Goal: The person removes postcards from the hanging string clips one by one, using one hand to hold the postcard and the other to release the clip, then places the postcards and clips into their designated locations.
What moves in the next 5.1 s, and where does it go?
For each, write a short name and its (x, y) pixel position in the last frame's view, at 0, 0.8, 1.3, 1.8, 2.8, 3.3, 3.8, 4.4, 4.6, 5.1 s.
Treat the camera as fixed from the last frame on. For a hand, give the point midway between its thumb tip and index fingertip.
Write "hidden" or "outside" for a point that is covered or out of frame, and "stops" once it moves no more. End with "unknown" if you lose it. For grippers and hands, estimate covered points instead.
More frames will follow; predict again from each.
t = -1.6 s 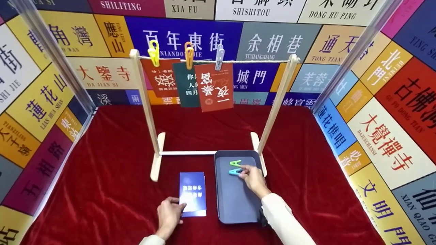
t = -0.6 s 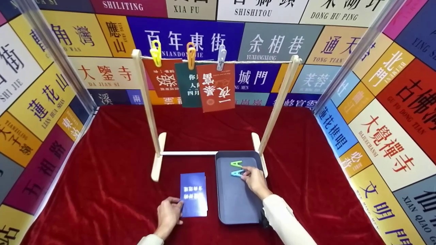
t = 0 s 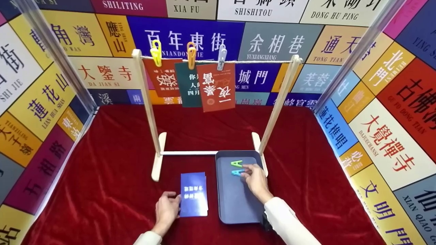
left hand: (183, 191) (189, 180) (189, 170) (191, 162) (196, 147) (200, 141) (201, 134) (203, 130) (202, 127) (204, 122)
right hand: (246, 167) (245, 160) (246, 157) (246, 150) (245, 135) (244, 130) (242, 126) (240, 118) (242, 113) (243, 104)

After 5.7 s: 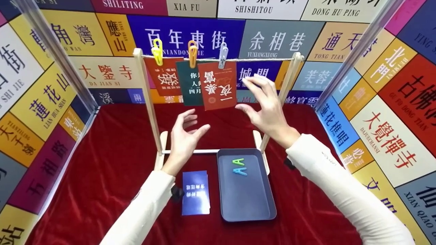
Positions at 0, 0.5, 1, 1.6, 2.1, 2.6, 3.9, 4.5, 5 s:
left hand: (207, 115) (205, 111) (209, 107) (211, 104) (210, 99) (212, 100) (214, 102) (215, 103) (215, 106)
right hand: (244, 90) (240, 80) (238, 67) (233, 57) (228, 51) (226, 45) (223, 48) (226, 49) (229, 42)

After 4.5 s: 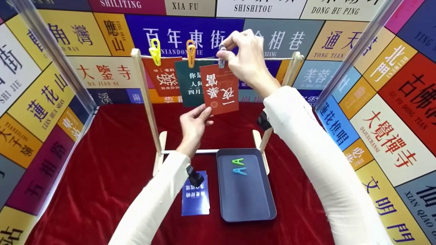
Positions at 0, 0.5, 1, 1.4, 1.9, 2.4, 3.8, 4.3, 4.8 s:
red postcard with white characters 一夜暴富: (220, 89) (221, 92) (223, 96) (223, 99) (223, 106) (224, 111) (217, 124) (212, 126) (211, 131)
pale grey clothespin: (222, 56) (226, 50) (227, 51) (231, 53) (237, 59) (233, 67) (240, 86) (241, 95) (237, 102)
left hand: (214, 103) (214, 105) (215, 110) (216, 114) (215, 120) (215, 123) (206, 135) (203, 138) (202, 143)
right hand: (225, 48) (228, 41) (230, 44) (233, 43) (246, 49) (243, 62) (250, 83) (251, 91) (248, 100)

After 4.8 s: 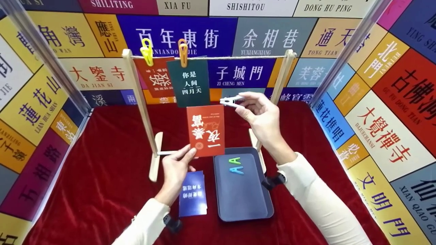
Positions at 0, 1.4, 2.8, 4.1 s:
red postcard with white characters 一夜暴富: (206, 131) (208, 144) (200, 157) (198, 169)
pale grey clothespin: (232, 101) (233, 121) (236, 142) (241, 159)
left hand: (197, 143) (200, 156) (193, 169) (191, 180)
right hand: (242, 99) (242, 119) (245, 138) (250, 156)

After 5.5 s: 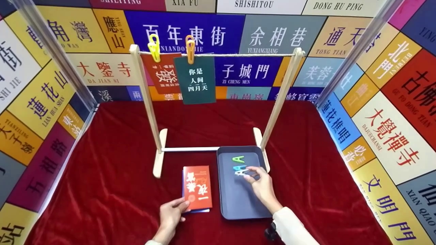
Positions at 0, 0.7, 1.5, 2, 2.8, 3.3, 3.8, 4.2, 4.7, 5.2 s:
left hand: (193, 196) (190, 199) (191, 199) (190, 200) (188, 198) (190, 192) (189, 185) (188, 179) (189, 171) (189, 162)
right hand: (250, 169) (247, 173) (250, 173) (250, 174) (254, 173) (252, 172) (252, 168) (251, 165) (251, 157) (248, 149)

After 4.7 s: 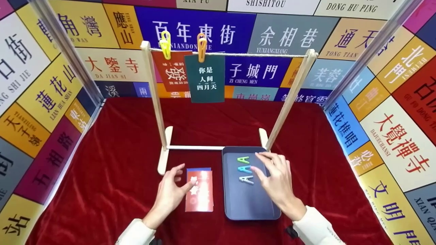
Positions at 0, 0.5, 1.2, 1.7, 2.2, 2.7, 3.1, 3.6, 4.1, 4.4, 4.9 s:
left hand: (194, 170) (194, 161) (194, 146) (197, 139) (198, 128) (198, 122) (198, 118) (198, 112) (196, 105) (195, 100) (196, 96)
right hand: (257, 158) (255, 150) (251, 140) (244, 133) (239, 129) (235, 125) (231, 121) (229, 110) (222, 94) (220, 87) (217, 71)

